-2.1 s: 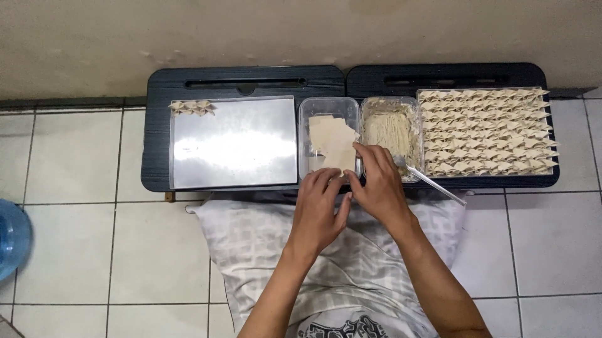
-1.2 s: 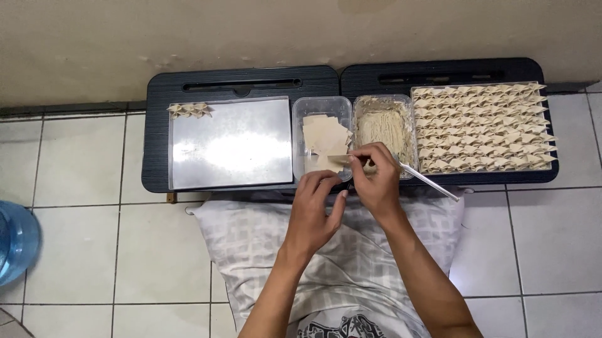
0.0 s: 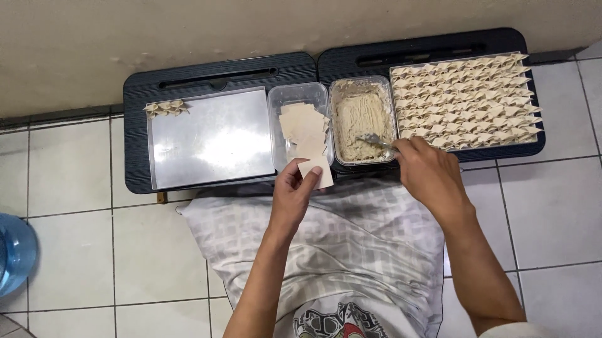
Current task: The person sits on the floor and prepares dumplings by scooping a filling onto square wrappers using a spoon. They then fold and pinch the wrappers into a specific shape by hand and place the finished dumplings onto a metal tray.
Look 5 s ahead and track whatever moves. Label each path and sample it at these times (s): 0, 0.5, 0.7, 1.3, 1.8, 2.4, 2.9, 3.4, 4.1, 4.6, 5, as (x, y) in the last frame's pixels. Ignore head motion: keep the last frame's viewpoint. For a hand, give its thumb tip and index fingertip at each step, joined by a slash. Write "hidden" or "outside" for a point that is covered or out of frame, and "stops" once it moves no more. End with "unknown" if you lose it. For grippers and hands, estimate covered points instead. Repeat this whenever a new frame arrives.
square dumpling wrapper: (316, 173) (314, 172) (312, 172) (316, 173) (320, 174) (321, 172) (330, 171) (329, 170) (331, 171) stops
metal fork: (393, 148) (392, 134) (387, 137) (397, 150) (390, 146) (393, 143) (382, 165) (383, 167) (388, 177) (389, 170) (389, 172)
left hand: (316, 170)/(319, 170) (315, 169)/(316, 169) (313, 167)/(315, 169) (315, 170)/(317, 171) (321, 173)/(321, 164) (317, 172)/(322, 171) (317, 169)/(329, 171) (316, 172)/(321, 194) (324, 173)/(334, 173) (327, 175)/(336, 179) (323, 175)/(336, 170)
right hand: (401, 156)/(397, 148) (407, 139)/(398, 134) (401, 145)/(385, 138) (399, 150)/(398, 154) (395, 149)/(392, 151) (402, 148)/(399, 147) (390, 167)/(376, 164) (399, 171)/(384, 161) (417, 186)/(390, 177) (419, 187)/(389, 169) (413, 186)/(391, 169)

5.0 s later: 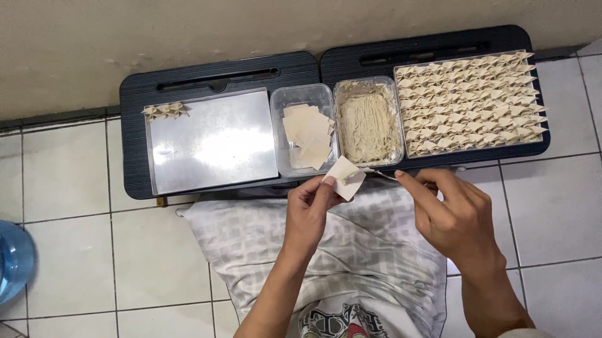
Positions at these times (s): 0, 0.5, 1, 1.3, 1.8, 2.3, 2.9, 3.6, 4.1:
left hand: (331, 181)/(344, 176) (326, 181)/(346, 181) (333, 184)/(347, 181) (334, 183)/(345, 187) (337, 186)/(349, 184) (341, 187)/(355, 183) (333, 182)/(354, 179) (341, 186)/(354, 183) (340, 182)/(355, 189)
right hand: (425, 192)/(402, 175) (433, 198)/(401, 175) (434, 200)/(401, 186) (439, 197)/(403, 184) (440, 196)/(412, 176) (438, 197)/(413, 175) (441, 201)/(407, 177) (448, 203)/(413, 185) (451, 197)/(414, 182)

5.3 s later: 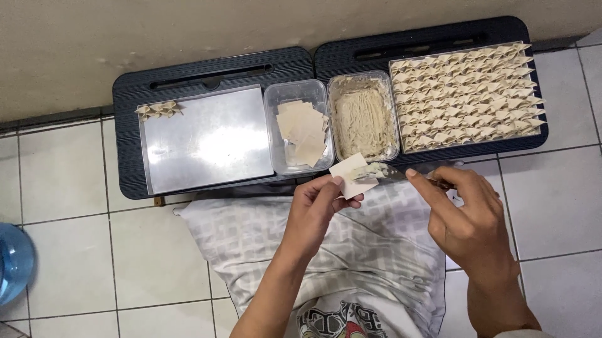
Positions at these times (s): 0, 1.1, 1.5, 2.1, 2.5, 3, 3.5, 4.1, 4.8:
square dumpling wrapper: (353, 176) (351, 175) (349, 176) (354, 173) (358, 177) (352, 179) (345, 172) (340, 179) (349, 191)
metal fork: (409, 176) (413, 183) (413, 182) (421, 176) (425, 176) (431, 184) (436, 164) (403, 151) (403, 150)
left hand: (337, 183)/(354, 190) (344, 192)/(355, 182) (340, 187)/(354, 195) (346, 189)/(359, 175) (347, 191)/(359, 182) (336, 183)/(353, 194) (328, 180)/(345, 189) (324, 175)/(343, 170) (341, 180)/(353, 175)
right hand: (442, 199)/(414, 175) (446, 200)/(417, 181) (455, 194)/(415, 179) (460, 195)/(429, 174) (458, 190)/(431, 174) (454, 199)/(427, 181) (456, 171)/(437, 158) (395, 152)/(384, 144) (363, 191)/(364, 194)

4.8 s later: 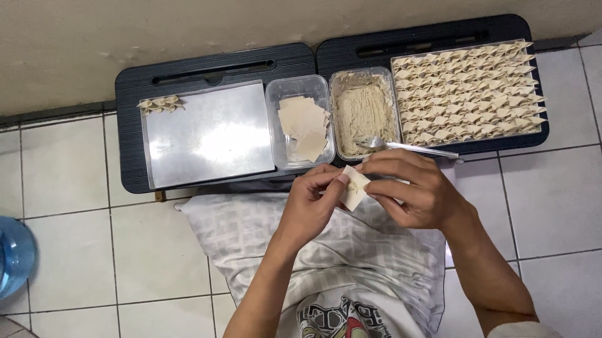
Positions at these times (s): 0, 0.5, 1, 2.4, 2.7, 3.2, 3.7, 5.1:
square dumpling wrapper: (352, 188) (354, 186) (351, 174) (350, 176) (351, 174) (352, 173) (354, 172) (358, 173)
left hand: (344, 177)/(355, 173) (344, 181)/(352, 169) (355, 192)/(352, 171) (351, 178)/(352, 178) (366, 184)/(359, 176) (367, 179)/(361, 179) (358, 177)/(355, 179) (372, 181)/(370, 185)
right hand: (366, 187)/(367, 191) (368, 185)/(370, 189) (366, 174)/(366, 177) (363, 166)/(361, 165) (365, 167)/(366, 162) (367, 170)/(368, 160) (366, 169)/(366, 157) (369, 165)/(368, 151)

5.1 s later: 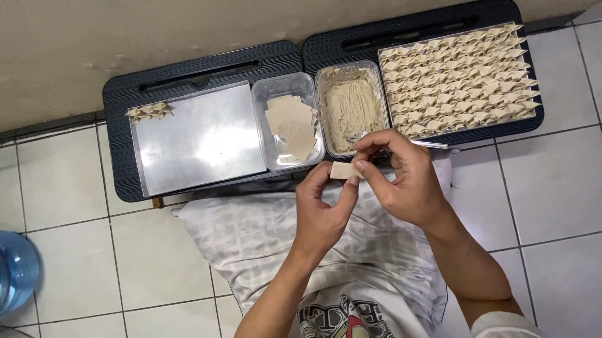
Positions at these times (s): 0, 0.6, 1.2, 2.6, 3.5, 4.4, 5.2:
square dumpling wrapper: (345, 171) (347, 171) (347, 173) (349, 167) (345, 169) (350, 169) (357, 174)
left hand: (359, 178)/(358, 182) (348, 177)/(348, 178) (345, 170)/(346, 178) (358, 171)/(358, 176) (351, 168)/(351, 173) (344, 176)/(338, 175) (354, 186)/(354, 181)

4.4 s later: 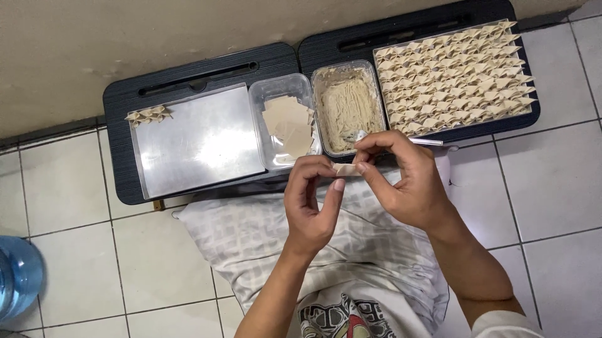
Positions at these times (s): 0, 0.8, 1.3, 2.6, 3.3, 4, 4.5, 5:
square dumpling wrapper: (347, 170) (354, 175) (363, 179) (365, 190) (363, 194) (360, 195) (358, 177) (348, 173)
left hand: (341, 177)/(335, 176) (351, 187)/(351, 182) (356, 192)/(364, 187) (356, 193)/(361, 192) (356, 191)/(359, 192) (354, 191)/(357, 192) (366, 190)/(354, 184) (356, 182)/(353, 178)
right hand: (356, 165)/(355, 148) (359, 169)/(358, 150) (366, 170)/(367, 151) (371, 180)/(369, 162) (368, 187)/(361, 170) (366, 188)/(358, 173) (366, 178)/(366, 157) (357, 172)/(357, 156)

